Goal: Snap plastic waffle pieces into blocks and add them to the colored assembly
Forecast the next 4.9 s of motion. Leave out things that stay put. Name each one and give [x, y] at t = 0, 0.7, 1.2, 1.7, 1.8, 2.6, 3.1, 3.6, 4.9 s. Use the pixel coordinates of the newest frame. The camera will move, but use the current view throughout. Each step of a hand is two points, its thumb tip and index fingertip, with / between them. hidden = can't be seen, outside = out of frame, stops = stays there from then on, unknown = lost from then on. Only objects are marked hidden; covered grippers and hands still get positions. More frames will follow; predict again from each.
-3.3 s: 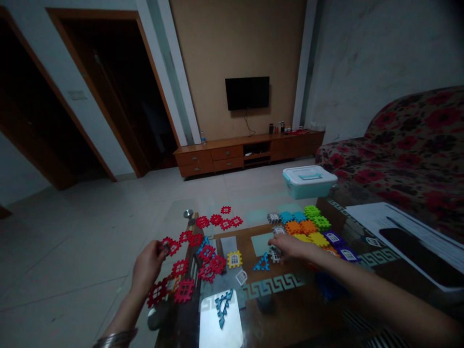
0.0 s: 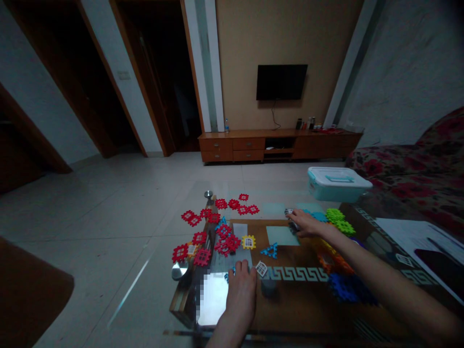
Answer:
long blue triangular waffle piece: [229, 276] [219, 267] stops
red and pink waffle piece stack: [233, 244] [228, 244] [230, 248] [281, 270] [285, 276] [286, 277] [278, 290] [274, 292] hidden
pink waffle piece: [202, 257] hidden hidden [203, 255] [203, 251] [273, 300] [276, 302] [275, 299] hidden
left hand: [247, 285]/[254, 275] [210, 255]/[214, 250] [204, 258]/[203, 244] [204, 258]/[204, 251] [203, 255]/[204, 250] [265, 316]/[269, 290] [272, 311]/[273, 272] [274, 305]/[272, 284] [266, 294]/[269, 279]
right hand: [296, 233]/[286, 221] [231, 254]/[228, 236] [235, 251]/[234, 250] [286, 273]/[277, 263] [293, 276]/[284, 265] [291, 292]/[288, 271] [285, 288]/[279, 280] [282, 314]/[280, 298] [294, 242]/[287, 238]

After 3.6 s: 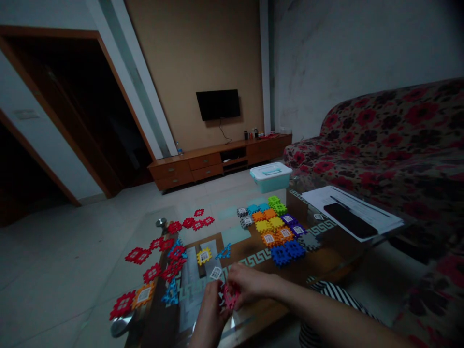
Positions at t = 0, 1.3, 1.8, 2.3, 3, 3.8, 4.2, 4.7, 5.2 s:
red and pink waffle piece stack: [230, 295] hidden [251, 238] stops
red waffle piece: [198, 224] [198, 224] [202, 228] [206, 231] [249, 237] [245, 239] hidden hidden hidden
red waffle piece: [152, 274] [152, 274] [157, 278] [158, 278] [151, 274] [214, 277] [242, 236] [248, 237] [246, 235]
red waffle piece stack: [123, 304] [123, 304] [123, 304] [123, 304] [123, 304] [123, 304] [123, 304] [118, 315] [119, 315]
left hand: [229, 308]/[226, 288] [217, 300]/[220, 283] [153, 289]/[153, 274] [154, 285]/[154, 279] [149, 273]/[148, 269] [207, 276]/[201, 260] [184, 273]/[182, 263] [116, 321]/[109, 311] [116, 324]/[110, 313]
right hand: [235, 312]/[232, 297] [242, 239]/[237, 239] unknown

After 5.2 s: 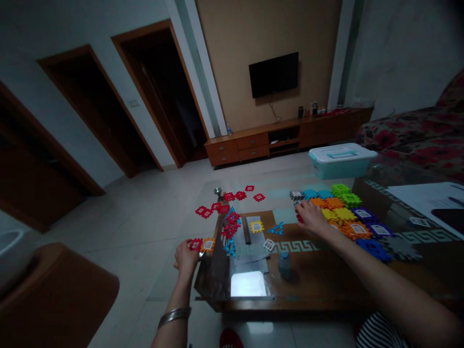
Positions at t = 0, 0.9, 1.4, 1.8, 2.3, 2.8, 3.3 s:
red waffle piece stack: [194, 245] [195, 257] [224, 252] [270, 270] [287, 268] [283, 269] [291, 252]
left hand: [194, 249]/[190, 242] [196, 263]/[186, 260] [222, 257]/[225, 245] [267, 276]/[277, 264] [275, 256]/[286, 245] [259, 254]/[267, 243] [264, 258]/[271, 245]
right hand: [301, 219]/[297, 214] [232, 220]/[223, 218] [231, 220]/[227, 220] unknown

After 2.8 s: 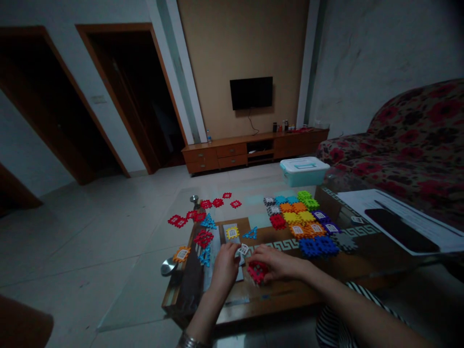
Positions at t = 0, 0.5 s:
red waffle piece stack: [257, 272] [264, 255]
right hand: [265, 282]/[250, 272] [270, 264]/[258, 251]

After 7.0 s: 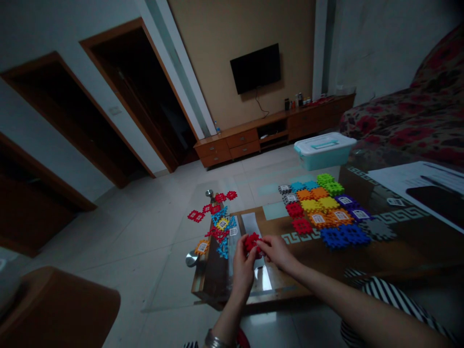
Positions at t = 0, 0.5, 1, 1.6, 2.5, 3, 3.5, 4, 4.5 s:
red waffle piece stack: [252, 244] [254, 244] [262, 253] [300, 221] [299, 220] [298, 219] [295, 217] [297, 219] [299, 220]
left hand: [256, 247]/[249, 236] [251, 247]/[248, 235] [261, 251]/[258, 239] [270, 254]/[266, 243] [270, 260]/[269, 247] [270, 261]/[270, 249] [270, 261]/[271, 250] [271, 263]/[271, 251] [262, 256]/[265, 245]
right hand: [257, 242]/[257, 249] [260, 254]/[252, 235] [265, 258]/[257, 249] [304, 229]/[295, 217] [304, 228]/[296, 218] [304, 228]/[296, 218] [294, 224]/[290, 218] [289, 229]/[285, 229] [275, 244]/[272, 246]

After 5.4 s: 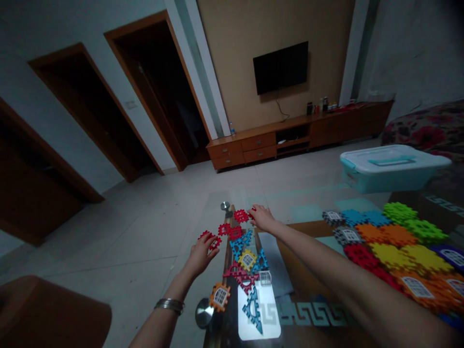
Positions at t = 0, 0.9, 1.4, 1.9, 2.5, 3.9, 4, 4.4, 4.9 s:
red waffle piece pair: [210, 240] [210, 257] [209, 258] [236, 309] outside outside outside outside outside
small red waffle piece: [253, 212] [261, 218] [264, 226] [303, 287] [317, 293] stops
left hand: [216, 249]/[217, 239] [205, 266]/[209, 251] [208, 266]/[208, 254] [231, 281]/[236, 278] outside/[359, 335] [348, 336]/[326, 301] [350, 338]/[329, 307] [359, 347]/[337, 316] outside/[343, 321]
right hand: [252, 222]/[248, 215] [263, 222]/[259, 217] [266, 232]/[263, 227] [309, 305]/[292, 274] [340, 310]/[327, 284] outside/[333, 331] outside/[332, 333] outside/[337, 336] outside/[339, 335]

